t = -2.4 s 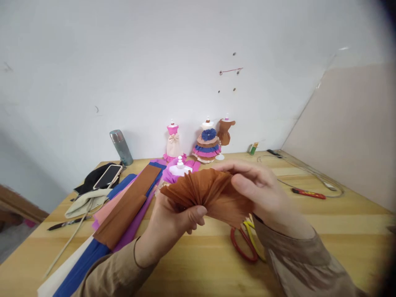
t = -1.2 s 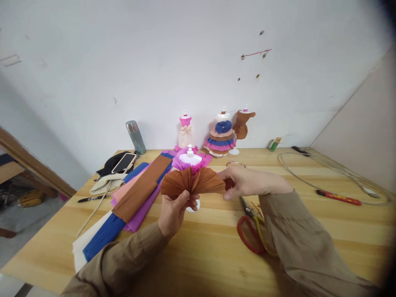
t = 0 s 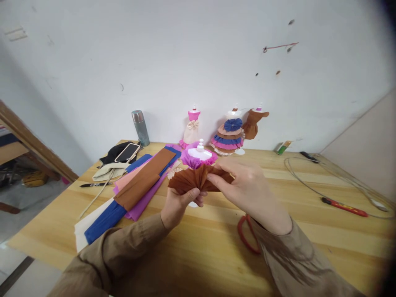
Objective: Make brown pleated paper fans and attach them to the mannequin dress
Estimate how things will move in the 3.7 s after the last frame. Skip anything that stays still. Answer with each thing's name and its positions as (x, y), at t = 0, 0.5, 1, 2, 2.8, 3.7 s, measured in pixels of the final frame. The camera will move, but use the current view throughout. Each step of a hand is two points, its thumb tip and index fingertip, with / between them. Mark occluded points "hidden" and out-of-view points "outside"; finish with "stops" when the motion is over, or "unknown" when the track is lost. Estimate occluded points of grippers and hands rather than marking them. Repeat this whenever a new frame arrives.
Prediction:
brown pleated paper fan: (199, 179) (199, 178) (198, 175) (196, 168) (203, 180) (164, 118)
mannequin in magenta ruffled dress: (200, 160) (200, 160) (200, 160) (200, 160) (200, 160) (198, 168)
left hand: (201, 189)/(201, 193) (204, 188)/(202, 193) (204, 187)/(201, 189) (202, 181)/(200, 184) (189, 189)/(193, 197) (165, 128)/(164, 135)
right hand: (211, 173)/(214, 179) (208, 177)/(210, 180) (204, 172)/(211, 174) (200, 170)/(211, 132) (231, 154)/(227, 151) (194, 182)/(193, 166)

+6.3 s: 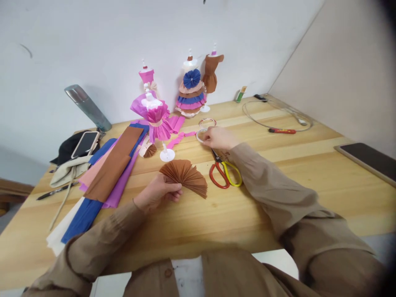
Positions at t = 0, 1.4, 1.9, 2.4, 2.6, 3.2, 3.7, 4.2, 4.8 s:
white tape roll: (205, 136) (195, 139) (198, 138) (204, 135) (203, 138) (202, 143) (203, 142) (203, 142) (231, 199)
pink paper strip: (183, 137) (176, 146) (187, 138) (185, 142) (189, 144) (179, 148) stops
left hand: (186, 187)/(181, 189) (175, 167)/(179, 159) (188, 142)/(191, 145) (185, 145)/(188, 146) (183, 150)/(186, 139) (199, 154)/(202, 153) (201, 151)/(203, 149) (200, 151)/(199, 151) (213, 211)/(213, 209)
right hand: (205, 142)/(206, 143) (198, 142)/(205, 142) (206, 140)/(208, 142) (210, 138)/(210, 141) (211, 142)/(208, 145) (207, 132)/(205, 132) (202, 135)/(201, 132) (208, 133)/(205, 137) (193, 145)/(189, 147)

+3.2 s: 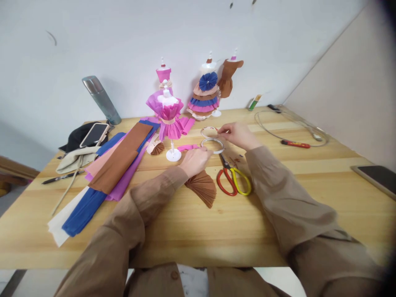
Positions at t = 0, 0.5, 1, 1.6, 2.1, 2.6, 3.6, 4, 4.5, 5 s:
white tape roll: (212, 145) (212, 144) (214, 144) (240, 206) (267, 228) (263, 222) (249, 218) (242, 211) (240, 208) (209, 167)
left hand: (208, 156)/(211, 156) (210, 153)/(212, 152) (210, 153)/(208, 153) (222, 215)/(222, 213) (247, 266)/(245, 257) (253, 275)/(239, 257) (229, 235)/(230, 230) (226, 224)/(227, 224) (223, 222)/(224, 220) (197, 183)/(200, 180)
right hand: (218, 135)/(216, 135) (211, 137)/(211, 135) (218, 137)/(215, 140) (203, 147)/(199, 148) (140, 171)/(139, 171) (131, 189)/(130, 192) (211, 132)/(212, 133) (219, 134)/(215, 135) (218, 138)/(215, 137) (224, 142)/(218, 140)

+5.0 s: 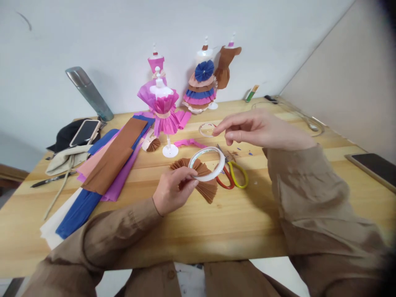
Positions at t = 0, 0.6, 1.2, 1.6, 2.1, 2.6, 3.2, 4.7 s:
white tape roll: (207, 163) (201, 160) (198, 157) (193, 150) (187, 151) (188, 155) (190, 155) (188, 147)
left hand: (195, 180)/(198, 177) (197, 173)/(191, 173) (192, 171)/(187, 172) (182, 160)/(180, 155) (181, 158)/(179, 164) (177, 161)/(183, 154) (179, 159)/(180, 165) (179, 157)/(177, 162)
right hand: (223, 137)/(215, 135) (225, 157)/(205, 148) (210, 146)/(195, 137) (201, 151)/(207, 157) (194, 157)/(199, 164) (192, 159)/(202, 164) (193, 157)/(203, 163) (249, 106)/(258, 123)

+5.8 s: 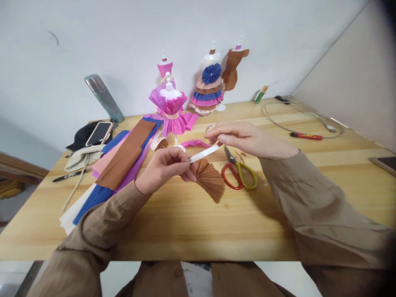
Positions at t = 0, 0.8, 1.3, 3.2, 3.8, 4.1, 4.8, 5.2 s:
white tape roll: (204, 153) (201, 154) (201, 151) (222, 127) (237, 135) (237, 135) (220, 125) (230, 134)
red and yellow scissors: (238, 171) (238, 171) (238, 171) (266, 164) (267, 161) (271, 161) (246, 164) (249, 171)
left hand: (195, 164)/(187, 168) (188, 159)/(183, 163) (189, 161)/(182, 165) (217, 139)/(210, 141) (233, 149)/(223, 150) (234, 150)/(224, 152) (215, 136)/(209, 139) (230, 148)/(219, 151)
right hand: (216, 139)/(204, 140) (213, 147)/(208, 156) (222, 137)/(212, 134) (266, 168)/(238, 161) (252, 165)/(236, 160) (252, 163)/(239, 161) (243, 170)/(238, 157) (252, 151)/(248, 140)

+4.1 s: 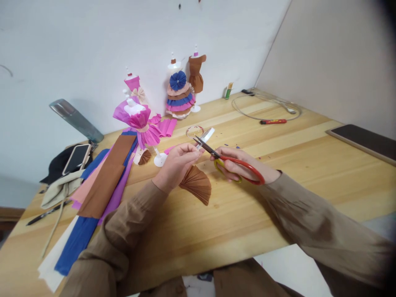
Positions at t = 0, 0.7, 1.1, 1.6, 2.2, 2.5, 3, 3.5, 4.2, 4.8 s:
white tape roll: (206, 138) (188, 132) (197, 139) (205, 151) (203, 152) (202, 157) (199, 162) stops
red and yellow scissors: (228, 162) (223, 162) (214, 175) (214, 175) (214, 175) (214, 175) (214, 175) hidden hidden hidden
small piece of tape: hidden hidden hidden hidden hidden (176, 150) (189, 164) (197, 172) (199, 172) (200, 173)
left hand: (205, 153)/(197, 156) (186, 143)/(180, 147) (199, 153)/(190, 158) (198, 169)/(193, 172) (182, 157)/(178, 160) (177, 163)/(173, 168) (187, 172)/(182, 177) (192, 178)/(188, 181) (194, 179)/(190, 180) (195, 175)/(193, 177)
right hand: (223, 163)/(215, 162) (225, 167)/(219, 155) (225, 149)/(220, 139) (223, 151)/(210, 150) (216, 152)/(210, 155) (215, 156)/(205, 155) (207, 158)/(203, 156) (201, 165)/(204, 170) (206, 164)/(203, 166) (205, 168)/(210, 175)

